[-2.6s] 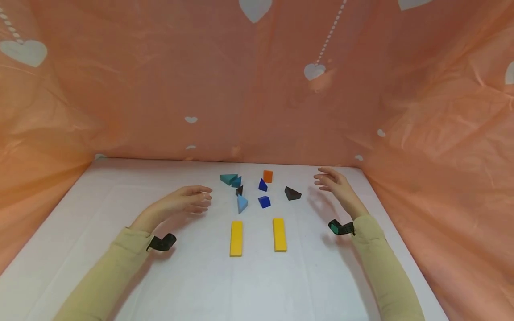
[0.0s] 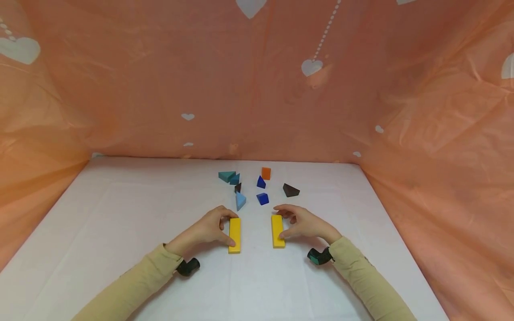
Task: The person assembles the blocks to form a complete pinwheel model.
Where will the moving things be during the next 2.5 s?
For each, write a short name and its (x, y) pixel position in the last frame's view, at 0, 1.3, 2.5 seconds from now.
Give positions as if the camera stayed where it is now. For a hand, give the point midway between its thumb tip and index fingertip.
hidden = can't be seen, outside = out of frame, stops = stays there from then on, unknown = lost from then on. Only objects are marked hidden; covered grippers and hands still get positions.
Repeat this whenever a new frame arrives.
yellow rectangular block: (234, 235) (234, 235) (258, 251)
yellow rectangular block: (278, 231) (280, 232) (274, 210)
left hand: (235, 231) (234, 229) (253, 243)
right hand: (272, 223) (272, 231) (270, 205)

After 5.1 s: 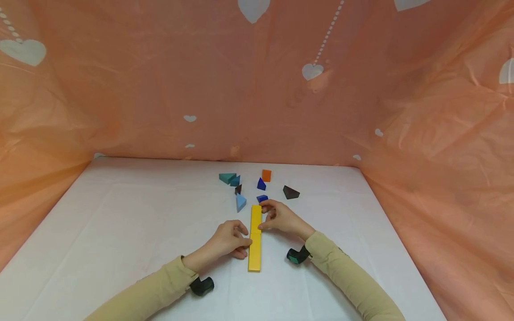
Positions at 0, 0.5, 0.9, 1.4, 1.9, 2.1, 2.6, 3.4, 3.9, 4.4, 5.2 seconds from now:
right hand: (256, 216) (260, 212) (266, 200) (264, 199) (260, 201) (261, 200) (260, 200) (262, 199) (263, 201) stops

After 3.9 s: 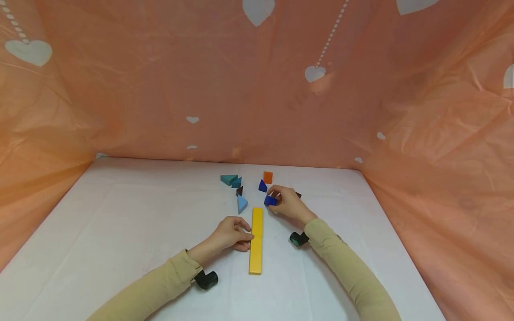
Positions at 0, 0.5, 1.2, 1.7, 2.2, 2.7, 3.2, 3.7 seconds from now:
dark blue triangular block: (271, 201) (270, 204) (268, 206) (266, 205) (266, 203) (260, 201) stops
right hand: (264, 203) (263, 206) (264, 205) (262, 206) (263, 204) (257, 201) (253, 202) (253, 200)

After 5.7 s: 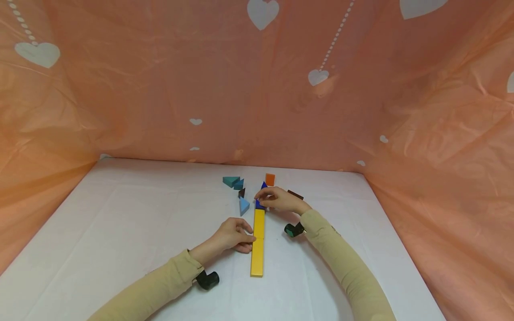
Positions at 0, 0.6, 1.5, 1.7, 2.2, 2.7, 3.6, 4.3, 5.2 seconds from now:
dark brown triangular block: (296, 195) (296, 195) (296, 195) (294, 196) (294, 196) (290, 196) (270, 194) (266, 199) (267, 202)
right hand: (254, 202) (273, 184) (293, 196) (290, 197) (288, 198) (286, 197) (265, 197) (261, 201) (263, 202)

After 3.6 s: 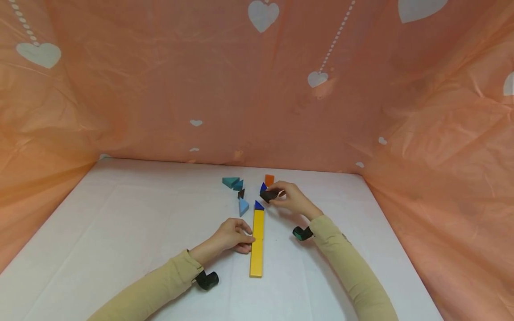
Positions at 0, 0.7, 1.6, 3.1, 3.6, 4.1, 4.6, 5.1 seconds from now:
right hand: (265, 197) (261, 202) (263, 203) (263, 204) (262, 204) (267, 192) (263, 185) (261, 185)

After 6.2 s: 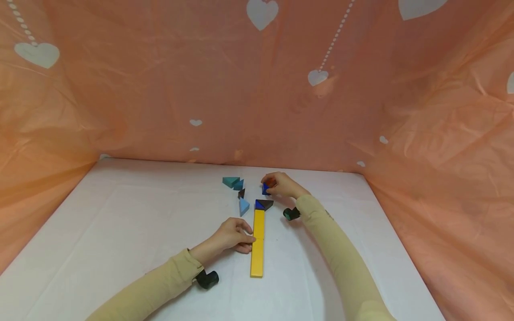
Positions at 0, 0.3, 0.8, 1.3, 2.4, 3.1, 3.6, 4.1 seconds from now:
right hand: (260, 188) (259, 190) (255, 191) (254, 190) (254, 192) (254, 194) (263, 173) (269, 170)

